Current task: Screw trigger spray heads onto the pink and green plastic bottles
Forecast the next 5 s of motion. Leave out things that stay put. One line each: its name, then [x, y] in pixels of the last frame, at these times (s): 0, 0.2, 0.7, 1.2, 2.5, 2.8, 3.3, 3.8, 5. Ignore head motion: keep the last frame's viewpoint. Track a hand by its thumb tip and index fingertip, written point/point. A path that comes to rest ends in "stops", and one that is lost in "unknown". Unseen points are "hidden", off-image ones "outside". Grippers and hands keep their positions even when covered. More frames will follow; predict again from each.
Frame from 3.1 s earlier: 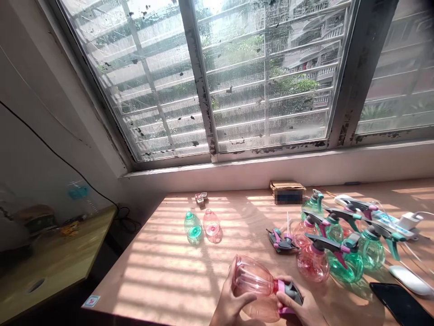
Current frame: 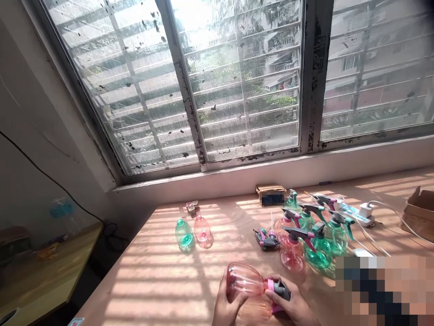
pink plastic bottle: [244, 281] [248, 280] [250, 280] [249, 281] [252, 285] stops
pink and gray trigger spray head: [279, 291] [280, 287] [283, 287] [283, 291] [288, 295] stops
left hand: [243, 292]/[230, 267] [247, 301]/[231, 267] [250, 300]/[233, 265] [250, 300]/[231, 264] [252, 305]/[233, 267] [252, 304]/[232, 266] [250, 303]/[233, 267] [251, 304]/[234, 267] [253, 307]/[232, 266]

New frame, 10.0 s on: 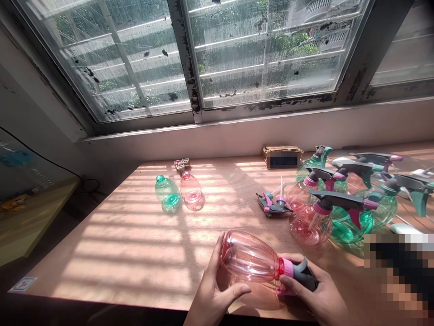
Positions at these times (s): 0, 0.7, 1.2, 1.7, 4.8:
pink plastic bottle: [250, 257] [241, 265] [240, 297] [271, 258] [279, 219]
pink and gray trigger spray head: [301, 274] [294, 289] outside [312, 233] [298, 194]
pink plastic bottle: [191, 192] [191, 192] [191, 192] [191, 192] [191, 240]
pink and gray trigger spray head: [275, 208] [275, 208] [275, 208] [275, 208] [222, 230]
left hand: [245, 281]/[223, 233] [226, 284]/[217, 235] [220, 308]/[214, 263] [244, 248]/[250, 231] [199, 230]/[186, 216]
right hand: [279, 274]/[275, 266] [267, 290]/[267, 275] [294, 286]/[267, 287] outside/[299, 242] [216, 236]/[218, 224]

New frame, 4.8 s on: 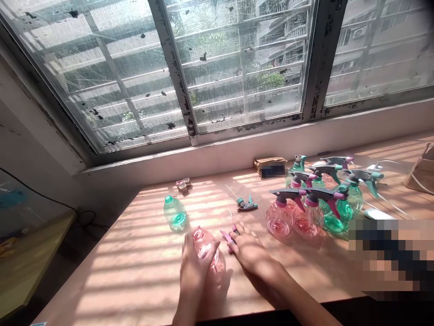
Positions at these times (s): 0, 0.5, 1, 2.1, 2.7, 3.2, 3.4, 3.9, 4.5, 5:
pink plastic bottle: [207, 251] [225, 245] [235, 244] [253, 238] [256, 238] [258, 237] [253, 241] [254, 236] stops
pink and gray trigger spray head: [233, 239] [272, 260] hidden [300, 254] [306, 254] [307, 253] [300, 258] [297, 255] [299, 256] [301, 255]
left hand: [213, 240]/[199, 230] [232, 259]/[209, 239] [233, 260]/[221, 238] [255, 262]/[231, 237] [256, 265]/[235, 237] [259, 262]/[236, 235] [256, 261]/[233, 235] stops
right hand: [228, 245]/[228, 234] [274, 269]/[267, 258] unknown

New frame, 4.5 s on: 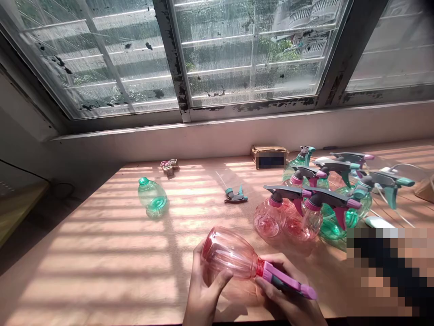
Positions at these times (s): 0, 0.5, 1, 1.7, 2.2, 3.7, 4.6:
pink and gray trigger spray head: [287, 282] [290, 277] [282, 288] [295, 279] [288, 283] [295, 280] [297, 276]
left hand: [230, 264]/[213, 234] [230, 266]/[212, 234] [223, 252]/[210, 231] [231, 264]/[214, 232] [230, 270]/[210, 237] stops
right hand: [259, 276]/[257, 269] [261, 272]/[259, 269] [256, 280]/[257, 267] [261, 275]/[261, 280] [259, 278]/[257, 270] [262, 273]/[260, 263] [263, 273]/[261, 267]

